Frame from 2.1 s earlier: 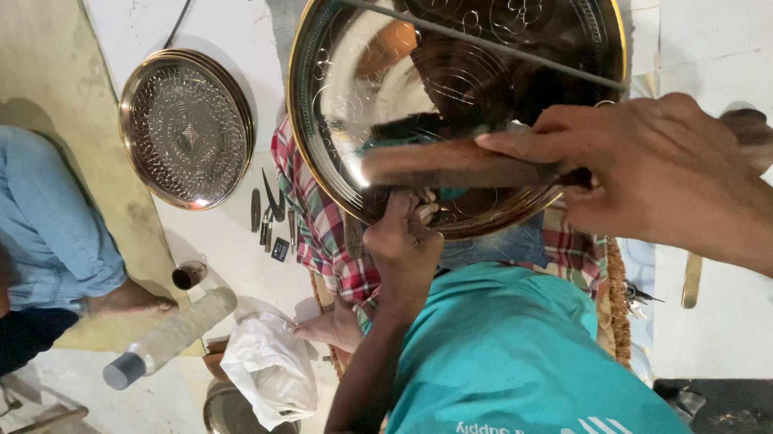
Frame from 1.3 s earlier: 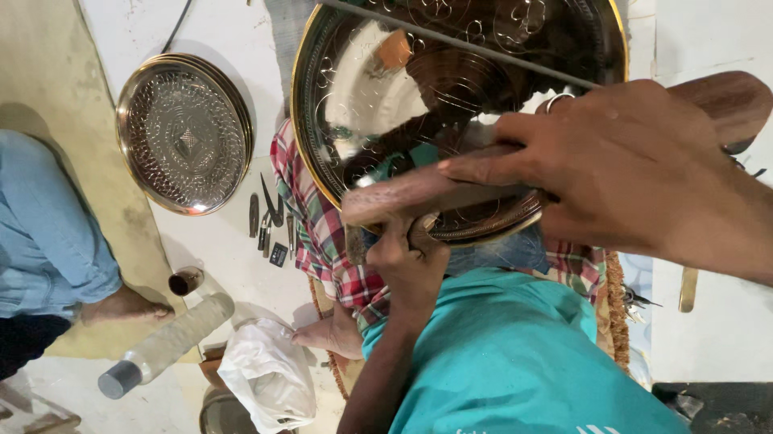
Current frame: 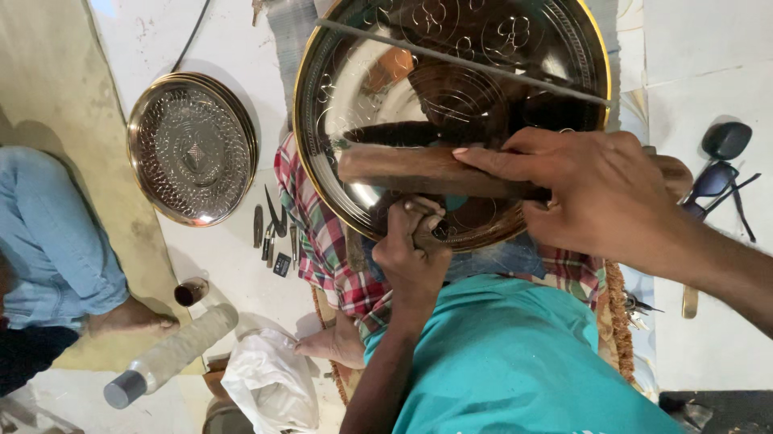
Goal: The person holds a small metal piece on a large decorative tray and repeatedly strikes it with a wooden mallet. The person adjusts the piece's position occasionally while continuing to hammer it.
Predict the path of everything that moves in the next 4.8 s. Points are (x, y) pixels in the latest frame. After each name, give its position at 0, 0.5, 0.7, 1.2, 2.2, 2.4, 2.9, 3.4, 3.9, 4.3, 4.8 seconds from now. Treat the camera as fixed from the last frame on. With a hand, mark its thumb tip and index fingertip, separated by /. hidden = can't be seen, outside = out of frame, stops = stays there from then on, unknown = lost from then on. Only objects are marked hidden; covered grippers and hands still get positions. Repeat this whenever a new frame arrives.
wooden mallet: (510, 174) (529, 170) (527, 168) (524, 162) (583, 259) (608, 251) (551, 176) (572, 165) (566, 147) (501, 158) (512, 148)
small metal chisel: (423, 207) (432, 212) (435, 215) (460, 196) (486, 215) (487, 216) (457, 196) (433, 207) (435, 177) (439, 173) (450, 172)
left hand: (419, 221)/(421, 207) (428, 225)/(428, 200) (437, 224)/(439, 195) (441, 225)/(462, 186) (446, 212)/(505, 204) (449, 217)/(504, 204) (442, 220)/(460, 181) (430, 221)/(432, 198) (432, 181)/(436, 172) (436, 197)/(444, 164) (440, 197)/(444, 157)
right hand: (535, 204)/(470, 145) (547, 216)/(454, 169) (563, 214)/(483, 156) (584, 229)/(561, 149) (565, 304)/(602, 264) (580, 288)/(621, 254) (610, 239)/(595, 163) (619, 199)/(528, 150) (555, 233)/(578, 162) (569, 218)/(543, 153) (592, 201)/(543, 115)

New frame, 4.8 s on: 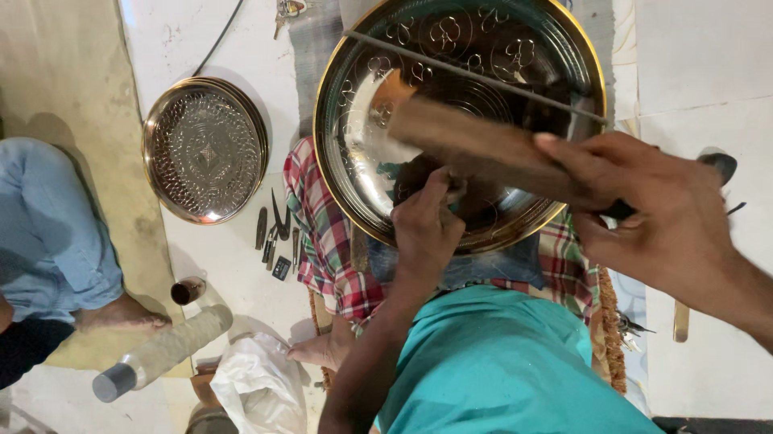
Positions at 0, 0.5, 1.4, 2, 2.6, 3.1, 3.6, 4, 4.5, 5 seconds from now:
wooden mallet: (513, 162) (562, 203) (572, 205) (564, 165) (522, 156) (570, 168) (567, 212) (556, 170) (565, 172) (546, 171)
small metal chisel: (453, 184) (474, 190) (445, 180) (448, 187) (446, 189) (457, 178) (462, 186) (433, 191) (428, 193) (450, 183)
left hand: (442, 208)/(448, 169) (464, 202)/(488, 171) (435, 200)/(446, 169) (439, 204)/(437, 162) (445, 212)/(437, 175) (439, 206)/(452, 164) (440, 219)/(469, 173) (436, 211)/(432, 179) (430, 203)/(425, 180) (434, 207)/(447, 167)
right hand: (587, 214)/(543, 131) (608, 265)/(605, 197) (559, 267)/(586, 210) (617, 204)/(551, 136) (597, 198)/(524, 116) (610, 233)/(593, 156) (611, 255)/(598, 208) (623, 213)/(564, 146) (612, 212)/(533, 137) (608, 225)/(589, 154)

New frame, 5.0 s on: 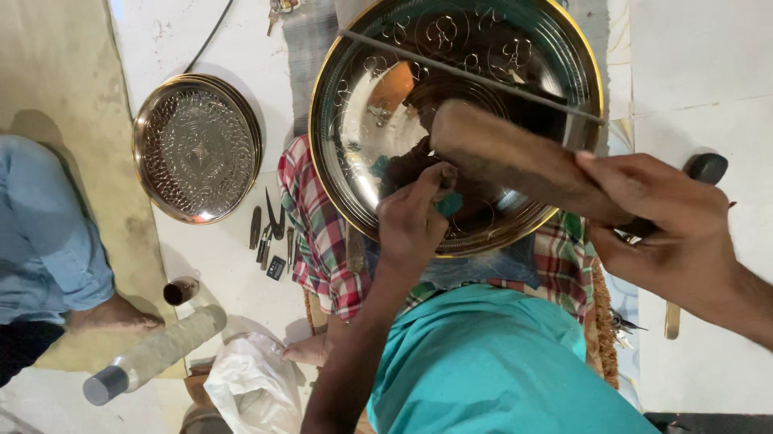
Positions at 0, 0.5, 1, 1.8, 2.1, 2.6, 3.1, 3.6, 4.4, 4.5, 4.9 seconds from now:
wooden mallet: (541, 171) (560, 210) (555, 251) (524, 173) (558, 181) (524, 164) (567, 202) (640, 306) (643, 209) (681, 153) (695, 91)
small metal chisel: (446, 182) (466, 185) (472, 196) (431, 191) (432, 198) (433, 190) (470, 192) (484, 213) (331, 202) (326, 194) (318, 157)
left hand: (430, 206)/(443, 167) (436, 209)/(462, 174) (440, 217)/(472, 184) (428, 218)/(424, 178) (430, 222)/(423, 182) (426, 216)/(435, 182) (438, 209)/(463, 185) (452, 209)/(500, 203) (348, 203)/(332, 191) (343, 194)/(325, 182) (334, 158)/(314, 146)
right hand: (603, 225)/(585, 155) (595, 271)/(599, 197) (557, 292)/(580, 245) (602, 229)/(544, 142) (615, 223)/(545, 155) (598, 227)/(566, 143) (583, 256)/(597, 182) (572, 321)/(616, 305) (579, 230)/(603, 227) (598, 181)/(630, 175) (608, 127)/(642, 118)

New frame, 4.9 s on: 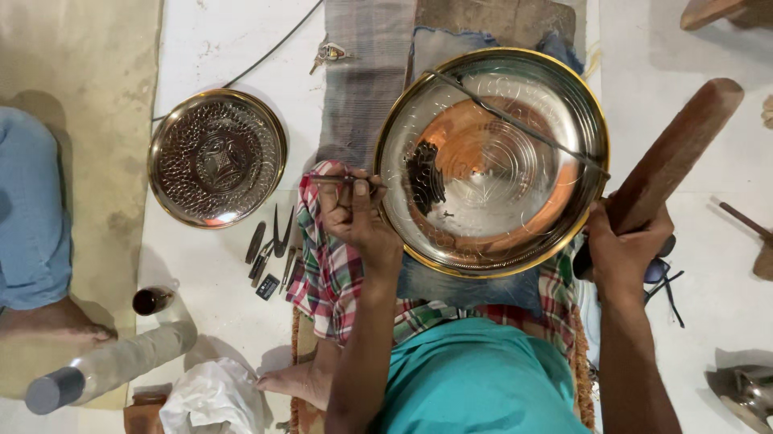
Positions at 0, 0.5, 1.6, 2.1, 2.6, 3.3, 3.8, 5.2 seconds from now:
wooden mallet: (658, 175) (621, 227) (496, 226) (527, 226) (532, 249) (560, 318) (532, 213) (555, 309)
small metal chisel: (345, 180) (353, 149) (447, 239) (444, 251) (476, 241) (491, 260) (464, 235) (495, 256)
left hand: (361, 182)/(343, 169) (369, 152)/(353, 133) (439, 257)/(445, 227) (446, 259)/(450, 230) (453, 252)/(488, 238) (461, 250)/(505, 258) (450, 254)/(470, 225) (465, 240)/(514, 252)
right hand: (592, 194)/(619, 191) (558, 238)/(576, 238) (540, 286)/(541, 227) (548, 254)/(497, 193) (557, 309)/(574, 255) (535, 360)/(573, 326) (573, 273)/(569, 200) (527, 346)/(561, 311)

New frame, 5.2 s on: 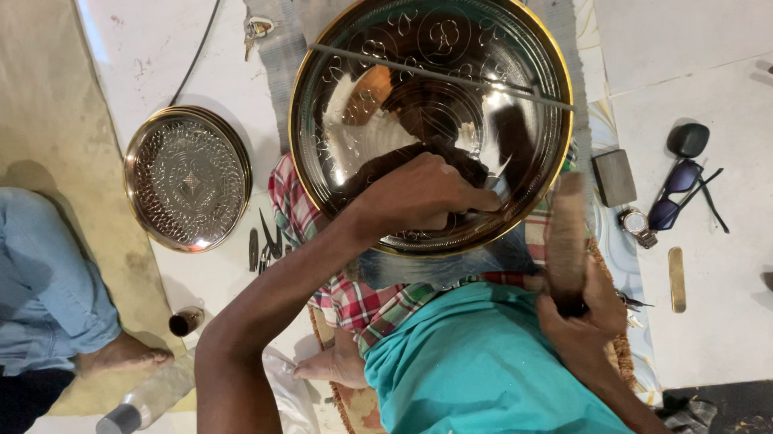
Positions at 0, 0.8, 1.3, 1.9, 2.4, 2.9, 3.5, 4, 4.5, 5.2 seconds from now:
wooden mallet: (568, 246) (521, 199) (491, 188) (478, 163) (445, 183) (505, 178) (494, 132) (564, 210) (575, 240) (559, 242)
small metal chisel: (486, 210) (455, 201) (432, 212) (398, 214) (418, 213) (423, 228) (449, 204) (477, 212) stops
left hand: (451, 200)/(505, 200) (435, 218)/(462, 189) (435, 229)/(440, 199) (408, 221)/(403, 207) (416, 224)/(419, 209) (430, 224)/(425, 215) (442, 233)/(449, 196) (468, 226)/(494, 207) (470, 218)/(497, 203) (455, 220)/(497, 205)
right hand: (544, 290)/(573, 248) (568, 252)/(573, 189) (561, 225)/(518, 156) (524, 230)/(508, 152) (525, 224)/(477, 161) (534, 209)/(445, 164) (557, 210)/(527, 130) (569, 281)/(579, 215) (554, 294)/(587, 242) (552, 283)/(577, 242)

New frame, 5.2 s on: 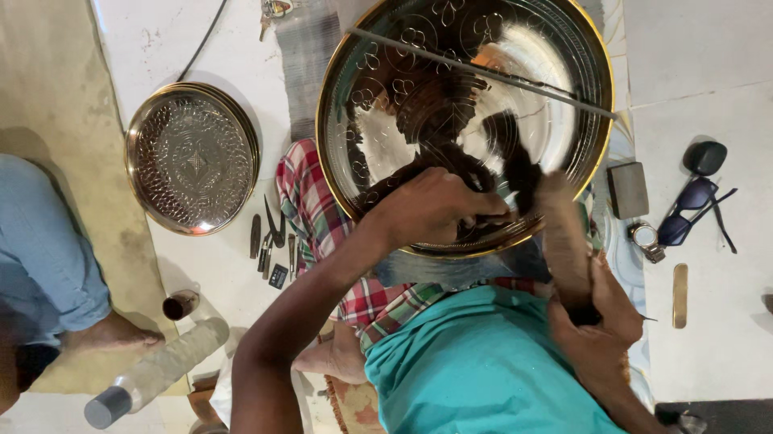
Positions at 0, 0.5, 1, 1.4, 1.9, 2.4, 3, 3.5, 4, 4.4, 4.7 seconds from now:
wooden mallet: (568, 251) (536, 225) (497, 163) (529, 184) (483, 184) (488, 184) (521, 190) (493, 162) (522, 198) (544, 234) (561, 243)
small metal chisel: (494, 218) (471, 215) (438, 209) (430, 227) (426, 214) (444, 210) (444, 230) (463, 200) (475, 212) (496, 223) (499, 216)
left hand: (466, 221)/(510, 209) (451, 229)/(482, 207) (433, 233)/(438, 201) (442, 243)/(422, 212) (428, 222)/(420, 202) (443, 222)/(443, 202) (455, 235)/(451, 206) (450, 226)/(463, 192) (455, 226)/(484, 207) (466, 222)/(518, 218) (461, 214)/(510, 209)
right hand: (557, 291)/(587, 252) (573, 275)/(588, 216) (586, 220)/(538, 147) (562, 225)/(466, 169) (558, 223)/(493, 153) (563, 236)/(524, 168) (543, 225)/(458, 160) (559, 223)/(521, 142) (582, 259)/(582, 183) (559, 291)/(596, 248) (547, 300)/(585, 256)

